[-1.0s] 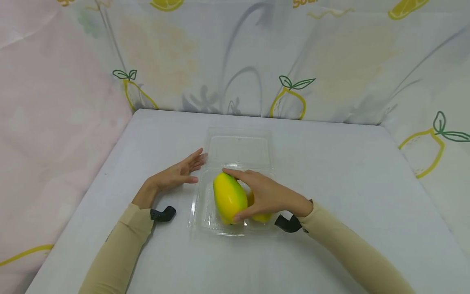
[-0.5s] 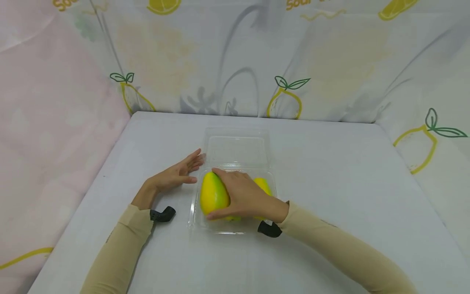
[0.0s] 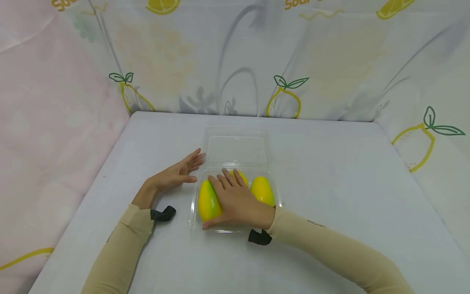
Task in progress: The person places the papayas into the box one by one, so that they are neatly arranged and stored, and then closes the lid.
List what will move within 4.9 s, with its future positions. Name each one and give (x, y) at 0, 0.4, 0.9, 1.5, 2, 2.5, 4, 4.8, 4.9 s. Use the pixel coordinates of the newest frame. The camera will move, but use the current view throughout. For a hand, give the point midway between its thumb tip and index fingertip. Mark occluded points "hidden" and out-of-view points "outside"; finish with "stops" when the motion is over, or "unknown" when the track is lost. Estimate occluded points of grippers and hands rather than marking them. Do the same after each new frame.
right hand: (201, 201) (202, 201) (204, 198) (256, 172) (266, 163) (268, 165) (269, 167) (271, 171) (271, 172)

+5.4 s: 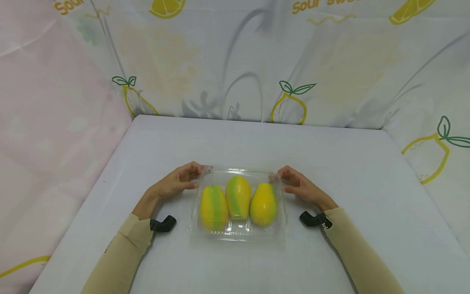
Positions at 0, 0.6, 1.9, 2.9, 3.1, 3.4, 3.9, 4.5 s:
left hand: (195, 181) (197, 178) (198, 182) (198, 188) (199, 188) (198, 197) (198, 200) unknown
right hand: (276, 185) (277, 183) (279, 192) (282, 200) (282, 201) (282, 206) (282, 208) unknown

